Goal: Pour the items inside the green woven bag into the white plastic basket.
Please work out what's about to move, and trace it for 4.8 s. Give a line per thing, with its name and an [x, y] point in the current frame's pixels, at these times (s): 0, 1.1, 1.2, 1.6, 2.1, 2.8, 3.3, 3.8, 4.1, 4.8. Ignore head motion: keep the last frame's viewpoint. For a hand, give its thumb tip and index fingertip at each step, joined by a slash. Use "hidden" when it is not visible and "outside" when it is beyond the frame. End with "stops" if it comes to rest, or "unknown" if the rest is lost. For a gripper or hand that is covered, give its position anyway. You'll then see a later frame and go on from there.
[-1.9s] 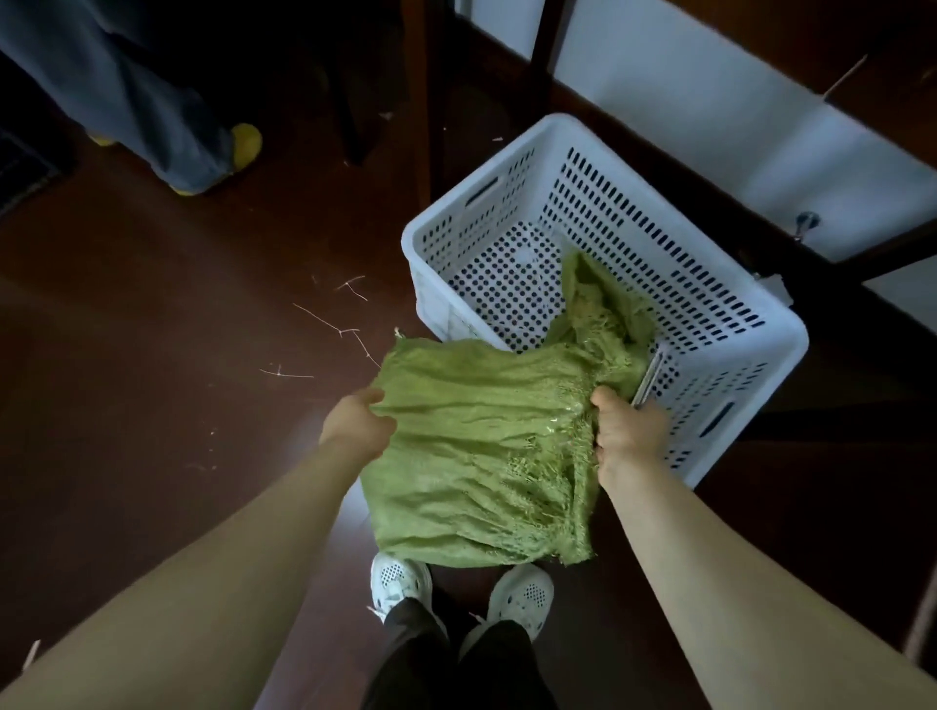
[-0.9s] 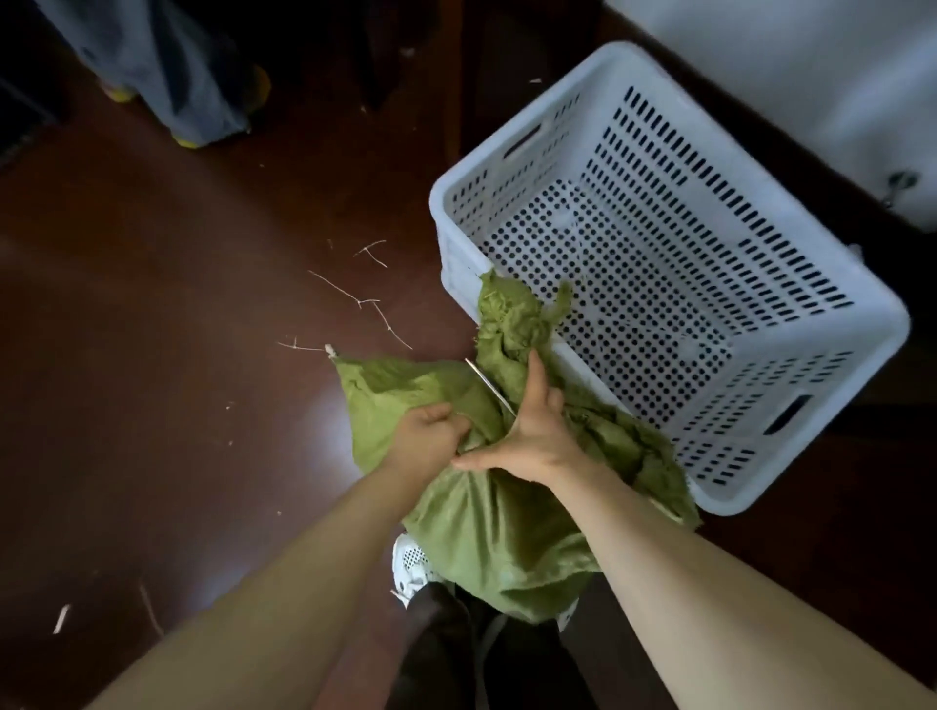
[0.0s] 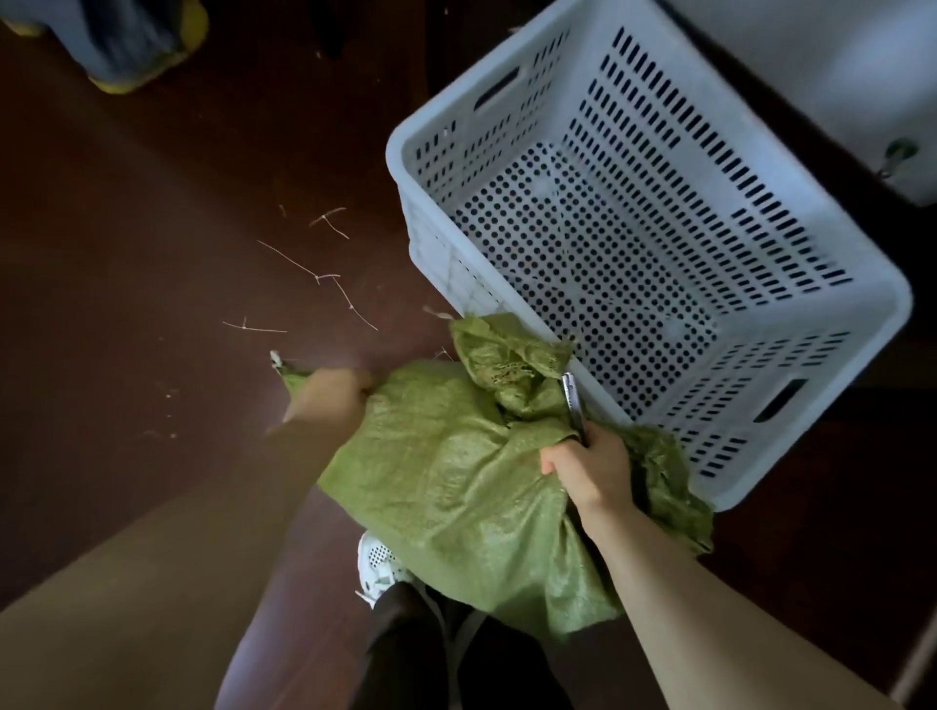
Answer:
green woven bag: [476, 476] hidden hidden outside [681, 32] [688, 126] [720, 125] [743, 106] [748, 112] [736, 118]
silver utility knife: [574, 405] hidden hidden outside [869, 168] [859, 246] [908, 256] outside outside outside

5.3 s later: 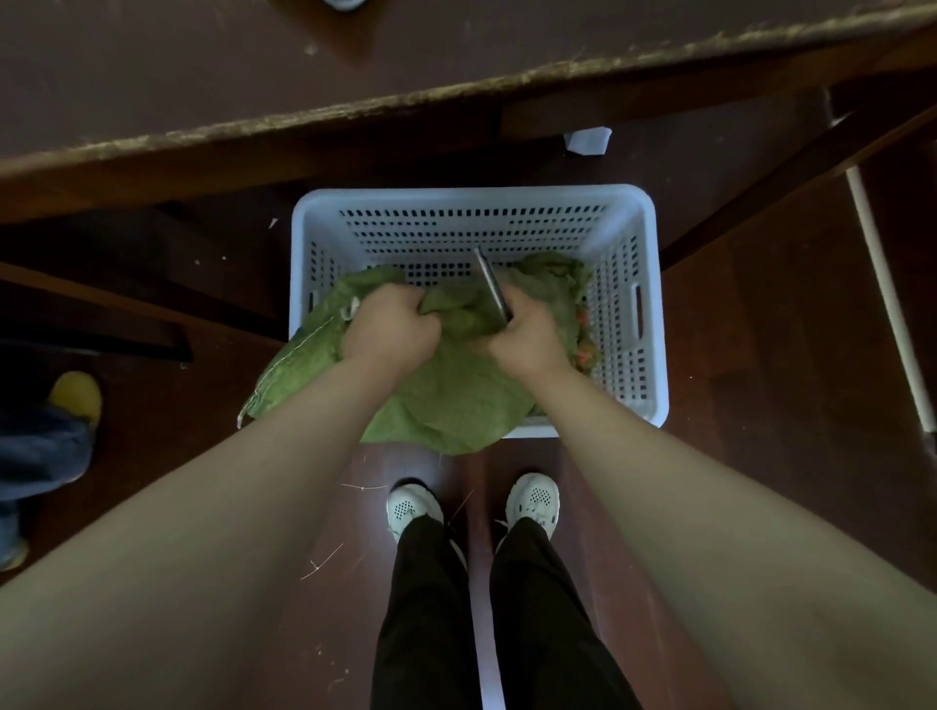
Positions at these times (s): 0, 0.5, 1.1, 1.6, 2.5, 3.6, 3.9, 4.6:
green woven bag: [447, 373] [436, 347] [429, 363] [448, 381] [434, 478] [387, 449] [398, 456] [402, 487]
white plastic basket: [476, 263] [476, 263] [476, 263] [448, 323] [469, 462] stops
silver utility knife: [492, 285] [551, 295] [506, 333] [510, 402] [522, 429] [450, 363] [483, 373] [509, 367]
left hand: [429, 311]/[431, 320] [374, 375]/[321, 311] [354, 390]/[343, 383] [384, 435]/[378, 432] [333, 515]/[336, 504] [310, 470]/[316, 471] [295, 485]/[298, 489] [295, 507]/[349, 446]
right hand: [462, 337]/[475, 294] [519, 332]/[525, 333] [499, 353]/[499, 362] [505, 412]/[510, 404] [495, 455]/[492, 453] [412, 426]/[395, 428] [457, 432]/[449, 418] [463, 433]/[450, 415]

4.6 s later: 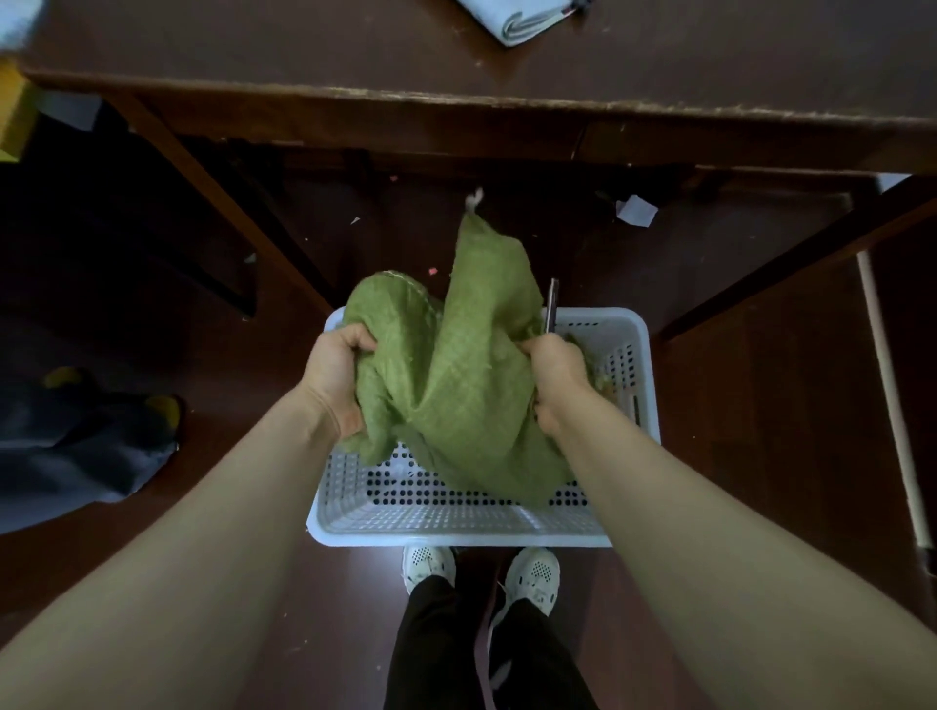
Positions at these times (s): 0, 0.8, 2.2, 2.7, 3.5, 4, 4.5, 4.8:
green woven bag: [454, 373] [428, 357] [394, 422] [386, 424] [420, 426] [411, 437] [380, 459] [378, 445]
silver utility knife: [552, 307] [541, 276] [462, 352] [483, 386] [476, 369] [486, 374] [408, 432] [431, 372]
left hand: [386, 347]/[425, 330] [366, 296]/[412, 275] [376, 410]/[379, 356] [407, 446]/[398, 456] [413, 443]/[388, 413] [407, 502]/[410, 493] [410, 532]/[410, 532] [425, 495]/[400, 456]
right hand: [507, 349]/[497, 341] [493, 328]/[477, 326] [475, 367]/[467, 338] [492, 403]/[490, 416] [481, 389]/[471, 394] [483, 403]/[486, 416] [425, 446]/[428, 445] [411, 410]/[415, 412]

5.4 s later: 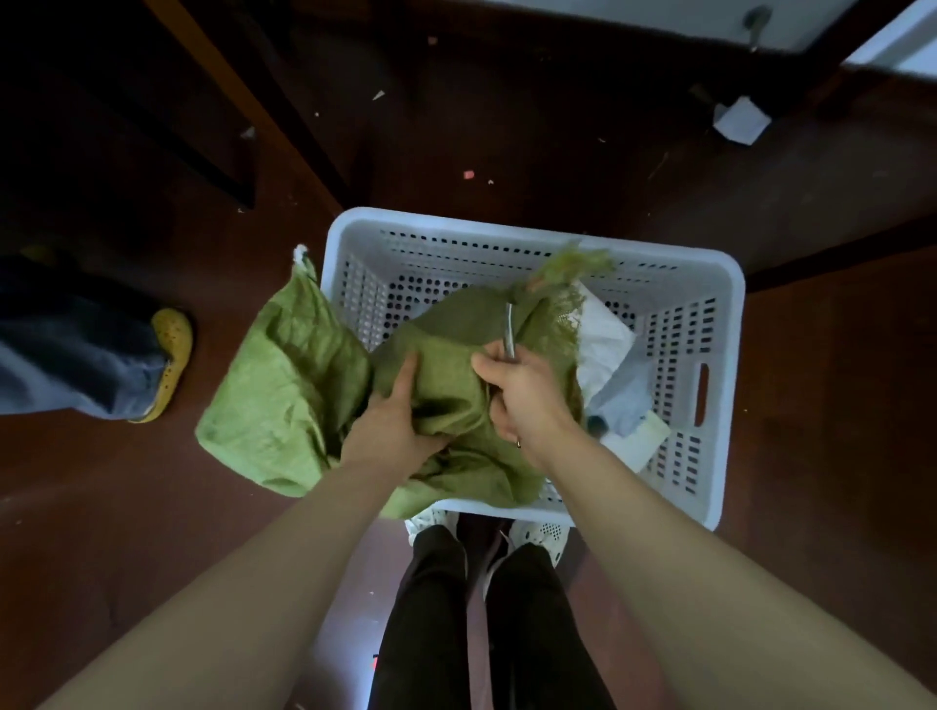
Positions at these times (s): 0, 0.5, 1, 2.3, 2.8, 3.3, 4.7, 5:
green woven bag: [417, 395] [443, 395] [405, 412] [426, 431] [440, 381] [471, 410] [478, 373] [480, 365]
silver utility knife: [508, 335] [553, 349] [498, 347] [547, 328] [570, 312] [656, 362] [763, 229] [733, 256]
left hand: [449, 435]/[412, 353] [431, 383]/[435, 356] [489, 463]/[490, 465] [363, 308]/[351, 318] [409, 241]/[410, 238] [533, 262]/[537, 292] [436, 223]/[458, 229] [484, 154]/[507, 157]
right hand: [474, 364]/[485, 369] [492, 363]/[499, 377] [474, 382]/[514, 376] [515, 365]/[514, 361] [532, 344]/[528, 349] [618, 358]/[601, 384] [709, 232]/[697, 280] [698, 248]/[696, 296]

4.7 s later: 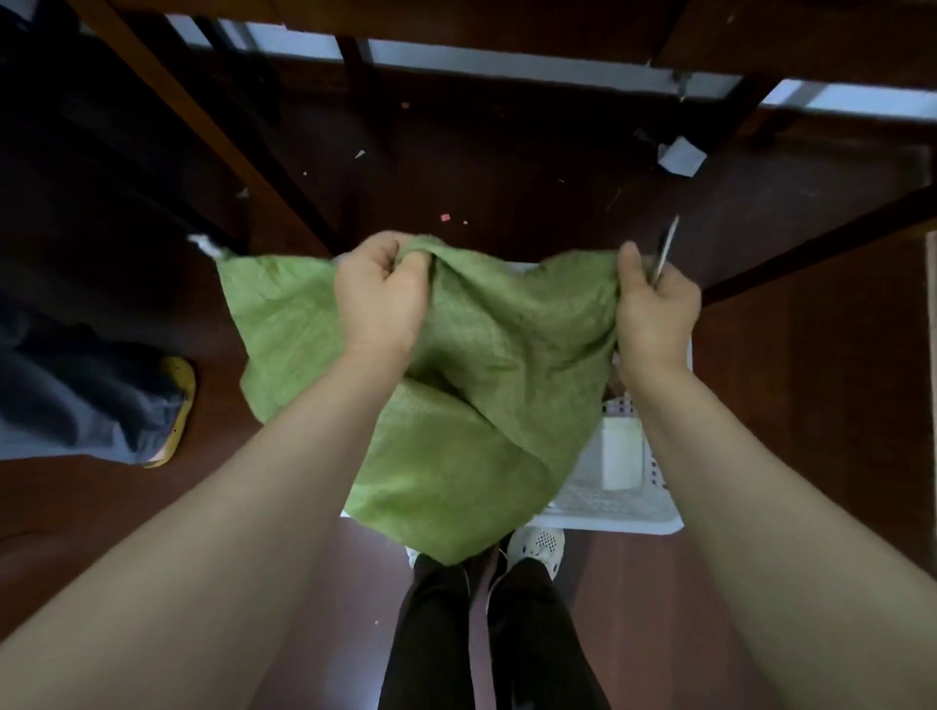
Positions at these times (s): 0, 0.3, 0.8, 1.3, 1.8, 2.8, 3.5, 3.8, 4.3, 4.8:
green woven bag: [454, 381] [454, 372] [420, 402] [444, 418] [482, 399] [650, 256] [679, 284] [711, 356] hidden hidden
silver utility knife: [665, 252] [646, 274] [553, 313] [562, 344] [599, 304] hidden hidden hidden hidden hidden
left hand: [411, 263]/[428, 267] [441, 212]/[455, 215] [518, 365]/[522, 344] [407, 419]/[381, 400] [421, 393]/[361, 324] [557, 166]/[453, 65] outside [387, 248]/[362, 211] unknown
right hand: [628, 256]/[621, 294] [622, 270]/[621, 307] [500, 337]/[516, 360] [542, 384]/[556, 383] [557, 353]/[568, 350] outside unknown

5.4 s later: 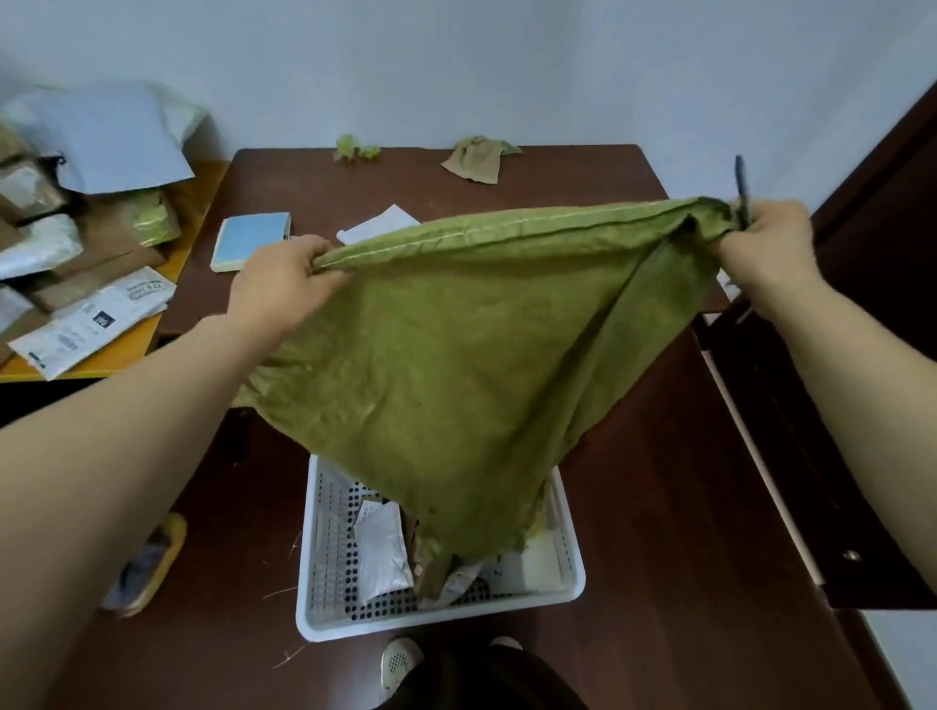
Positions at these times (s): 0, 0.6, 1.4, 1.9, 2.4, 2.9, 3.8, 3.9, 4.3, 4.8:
green woven bag: [483, 344] [495, 413] [507, 397] [517, 331] [537, 317] [524, 352] [430, 466] [437, 454] [470, 442] [482, 462]
silver utility knife: [741, 193] [595, 262] [610, 197] [718, 153] [728, 171] [620, 403] [479, 401] [486, 386] [550, 344] [579, 376]
left hand: [348, 268]/[337, 265] [425, 306]/[439, 322] [405, 335]/[384, 306] [404, 176]/[415, 189] [429, 192]/[426, 188] [446, 312]/[463, 312] [421, 372]/[419, 395] [429, 380]/[371, 351] [427, 392]/[428, 402] [455, 401]/[382, 382]
right hand: [685, 236]/[694, 248] [538, 326]/[558, 321] [583, 284]/[552, 268] [672, 220]/[674, 222] [656, 245]/[656, 245] [653, 304]/[593, 355] [459, 441]/[459, 429] [460, 424]/[462, 419] [494, 374]/[510, 330] [530, 401]/[526, 401]

